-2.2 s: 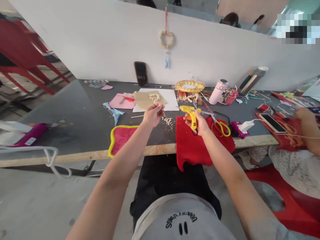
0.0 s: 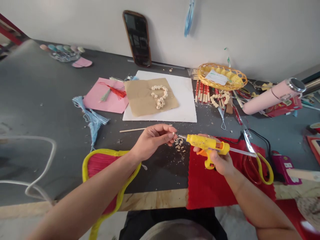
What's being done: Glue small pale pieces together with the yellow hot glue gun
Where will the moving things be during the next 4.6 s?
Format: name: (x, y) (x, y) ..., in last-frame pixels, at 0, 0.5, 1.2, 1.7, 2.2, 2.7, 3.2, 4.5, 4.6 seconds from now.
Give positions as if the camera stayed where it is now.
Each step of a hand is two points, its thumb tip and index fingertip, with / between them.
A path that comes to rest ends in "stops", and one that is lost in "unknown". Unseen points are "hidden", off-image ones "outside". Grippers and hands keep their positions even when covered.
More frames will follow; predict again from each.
right hand: (213, 153)/(199, 138) (213, 153)/(201, 135) (214, 148)/(199, 146) (210, 148)/(201, 143) (209, 149)/(203, 140) (209, 148)/(203, 140) (212, 148)/(204, 139) (209, 148)/(204, 139) (209, 148)/(204, 139)

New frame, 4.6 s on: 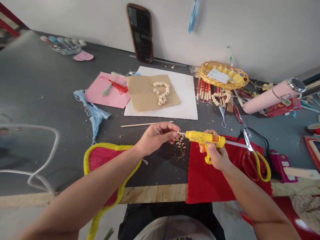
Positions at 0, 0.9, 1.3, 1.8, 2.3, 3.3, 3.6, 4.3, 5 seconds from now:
yellow hot glue gun: (206, 139) (206, 138) (209, 136) (209, 136) (207, 139) (208, 140) (207, 140) (206, 140) (211, 130)
right hand: (210, 143)/(204, 136) (213, 140)/(204, 136) (220, 130)/(206, 148) (218, 128)/(203, 144) (219, 133)/(201, 150) (215, 144)/(204, 138) (212, 145)/(204, 137) (211, 145)/(204, 140) (223, 130)/(205, 132)

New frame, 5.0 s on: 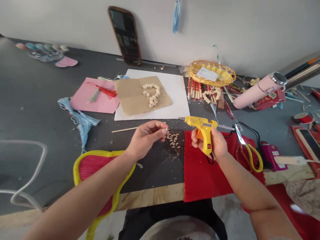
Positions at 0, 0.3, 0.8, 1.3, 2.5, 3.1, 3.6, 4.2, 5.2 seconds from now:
yellow hot glue gun: (203, 128) (209, 119) (208, 115) (209, 115) (213, 118) stops
left hand: (169, 130)/(167, 129) (164, 127)/(164, 125) (161, 131)/(170, 130) (166, 138)/(175, 136) (166, 141)/(170, 141) (173, 150)/(172, 142) (171, 151)/(170, 145) (171, 150)/(169, 147) (139, 134)/(135, 122)
right hand: (213, 127)/(197, 131) (212, 122)/(205, 121) (210, 120)/(210, 116) (212, 119)/(211, 115) (176, 141)/(175, 142) (175, 148)/(176, 146) (178, 152)/(177, 146) (178, 146)/(177, 149) (195, 127)/(192, 136)

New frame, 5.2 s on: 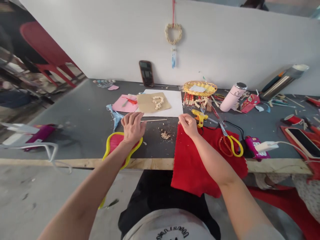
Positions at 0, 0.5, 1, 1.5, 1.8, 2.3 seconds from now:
left hand: (146, 121)/(144, 114) (142, 119)/(141, 114) (141, 119)/(141, 114) (141, 118)/(141, 113) (143, 118)/(143, 114) (151, 124)/(153, 122)
right hand: (180, 117)/(180, 125) (183, 116)/(185, 108) (184, 116)/(185, 108) (171, 126)/(165, 124) (170, 128)/(163, 122) (170, 129)/(161, 126)

